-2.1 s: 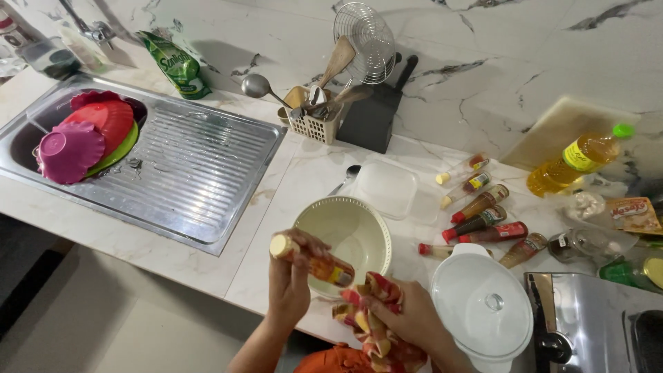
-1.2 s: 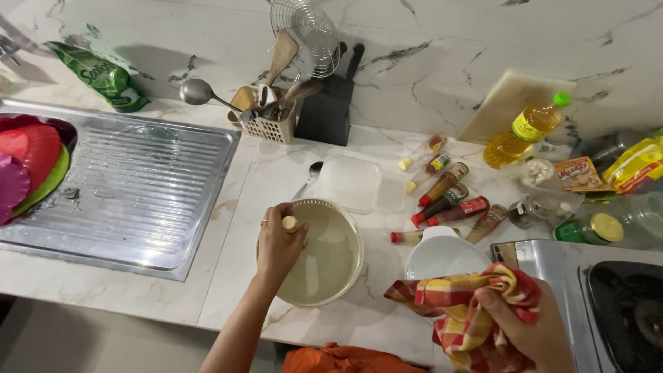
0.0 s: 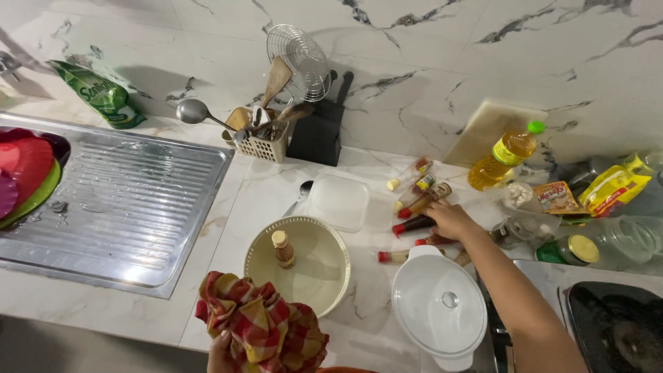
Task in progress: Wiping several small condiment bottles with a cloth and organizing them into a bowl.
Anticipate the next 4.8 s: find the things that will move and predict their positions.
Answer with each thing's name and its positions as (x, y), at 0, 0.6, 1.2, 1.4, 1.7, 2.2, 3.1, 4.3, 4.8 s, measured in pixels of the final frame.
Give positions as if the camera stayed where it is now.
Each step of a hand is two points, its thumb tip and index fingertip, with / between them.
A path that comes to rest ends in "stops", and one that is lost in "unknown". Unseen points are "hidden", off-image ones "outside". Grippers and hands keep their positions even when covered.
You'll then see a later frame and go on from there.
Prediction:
red and yellow checkered cloth: (261, 326) (287, 305) (233, 353) (255, 349) (279, 353) (280, 372) (249, 359) (243, 344) (235, 337)
dark sauce bottle with red cap and green label: (417, 223) (336, 240) (235, 313) (287, 323) (302, 335) (305, 372) (319, 239) (316, 248) (310, 243)
left hand: (227, 332)/(240, 306) (245, 301)/(271, 280) (271, 348)/(262, 323) (293, 359)/(281, 341) outside/(298, 347) outside/(298, 350) (245, 359)/(245, 339) (241, 349)/(238, 326) (237, 345)/(224, 305)
right hand: (434, 231)/(420, 211) (351, 270)/(347, 238) (265, 362)/(247, 320) (262, 347)/(249, 313) (279, 318)/(286, 318) outside (319, 232)/(319, 212) (320, 249)/(305, 222) (317, 255)/(309, 217)

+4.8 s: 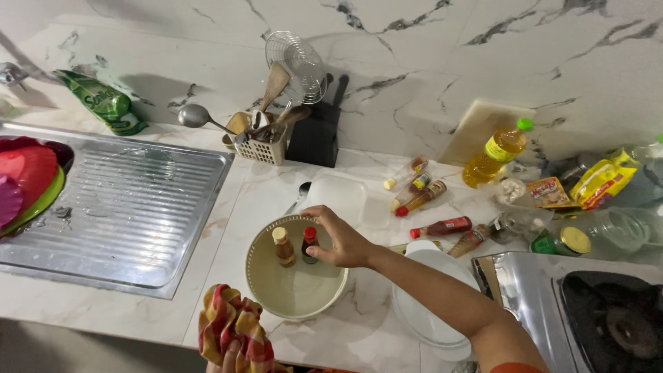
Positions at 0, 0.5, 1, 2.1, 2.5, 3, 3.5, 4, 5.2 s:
red and yellow checkered cloth: (235, 332) (231, 328) (228, 324) (229, 339) (205, 359) (233, 357) (224, 358) (228, 353) (170, 330)
ribbed brown sauce bottle with red cap: (422, 198) (422, 198) (418, 201) (227, 330) (218, 347) (222, 370) (230, 371) (240, 367) (241, 325)
right hand: (312, 249)/(303, 214) (414, 194)/(410, 185) (417, 202)/(412, 198) (230, 367)/(224, 312) outside/(218, 327) outside/(216, 349) outside/(231, 346) outside/(235, 347) (274, 309)/(277, 289)

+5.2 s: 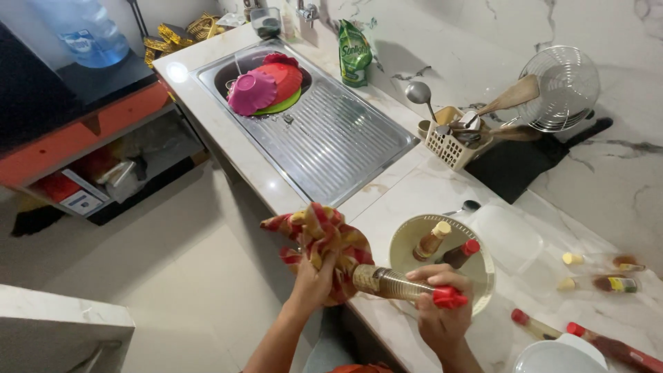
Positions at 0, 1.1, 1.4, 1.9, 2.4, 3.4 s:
red and yellow checkered cloth: (324, 247) (370, 292) (367, 290) (363, 295) (362, 292) (359, 305)
ribbed brown sauce bottle with red cap: (399, 285) (398, 300) (401, 298) (406, 304) (405, 303) (380, 317)
left hand: (333, 250)/(327, 230) (351, 280)/(381, 274) (352, 277)/(378, 273) (351, 284)/(377, 277) (350, 285)/(374, 279) (359, 294)/(368, 284)
right hand: (425, 294)/(439, 280) (409, 306)/(424, 292) (416, 300)/(428, 289) (424, 302)/(436, 290) (420, 301)/(433, 290) (379, 321)/(397, 314)

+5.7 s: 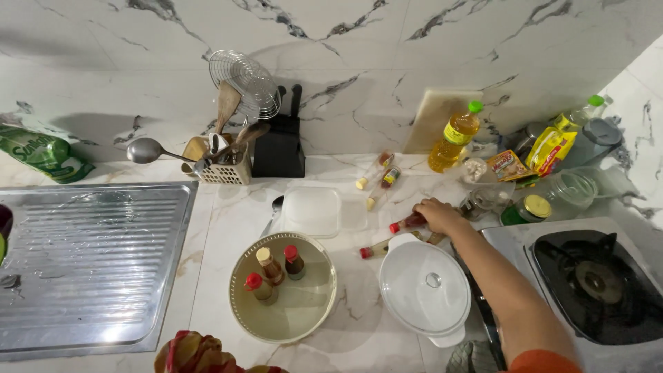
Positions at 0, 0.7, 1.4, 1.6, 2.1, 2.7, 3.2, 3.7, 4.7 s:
red sauce bottle with red cap and red label: (411, 222) (332, 256) outside outside outside outside outside outside outside
right hand: (429, 220)/(415, 211) (339, 281)/(321, 239) outside outside outside outside outside outside outside

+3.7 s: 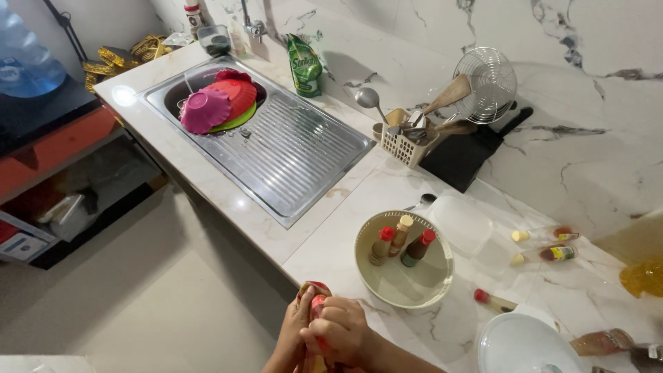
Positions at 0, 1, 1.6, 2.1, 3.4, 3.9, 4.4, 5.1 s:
red and yellow checkered cloth: (312, 321) (314, 334) (314, 337) (318, 336) hidden hidden (310, 278) (307, 283)
red sauce bottle with red cap and red label: (320, 319) (328, 318) (330, 321) (335, 323) (411, 269) stops
clear bottle with cream cap and yellow label: (537, 242) (537, 242) (537, 242) (537, 242) (537, 242) (537, 242) (570, 261) (308, 251)
right hand: (299, 333)/(315, 331) (315, 331)/(328, 329) (318, 329)/(331, 327) (327, 324)/(338, 323) (423, 267)/(429, 245) (536, 274)/(530, 254) (554, 258)/(566, 257) (321, 271)/(318, 247)

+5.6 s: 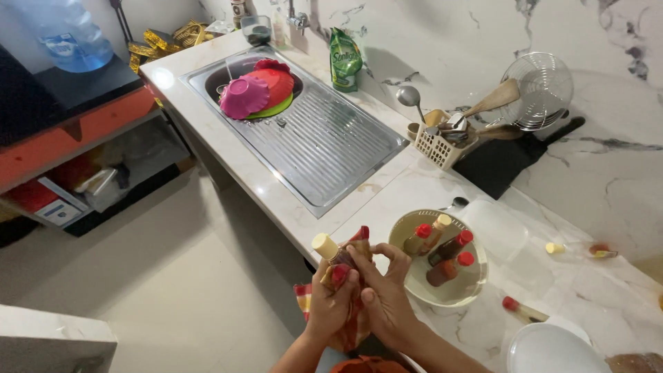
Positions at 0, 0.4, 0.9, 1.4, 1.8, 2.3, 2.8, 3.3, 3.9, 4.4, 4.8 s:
red and yellow checkered cloth: (342, 295) (312, 308) (355, 325) (340, 321) (347, 314) (337, 310) (341, 308) (342, 320) (345, 329) (348, 330) (340, 303)
clear bottle with cream cap and yellow label: (340, 261) (378, 299) (379, 296) (355, 307) (360, 310) (362, 306) (364, 302) (363, 311) (367, 310) (376, 313) (362, 328)
left hand: (355, 270)/(354, 246) (385, 319)/(373, 294) (351, 282)/(370, 279) (337, 269)/(349, 278) (337, 275)/(360, 283) (331, 275)/(345, 285) (344, 276)/(352, 288) (346, 278)/(357, 293) (345, 286)/(357, 301) (353, 292)/(362, 298) (354, 297)/(359, 311)
right hand: (359, 286)/(357, 249) (366, 281)/(381, 284) (383, 284)/(397, 285) (343, 315)/(356, 316) (363, 308)/(376, 308) (367, 294)/(378, 295) (360, 294)/(371, 295) (359, 304)/(369, 305) (370, 300)/(382, 297) (374, 307)/(384, 301) (350, 329)/(362, 322)

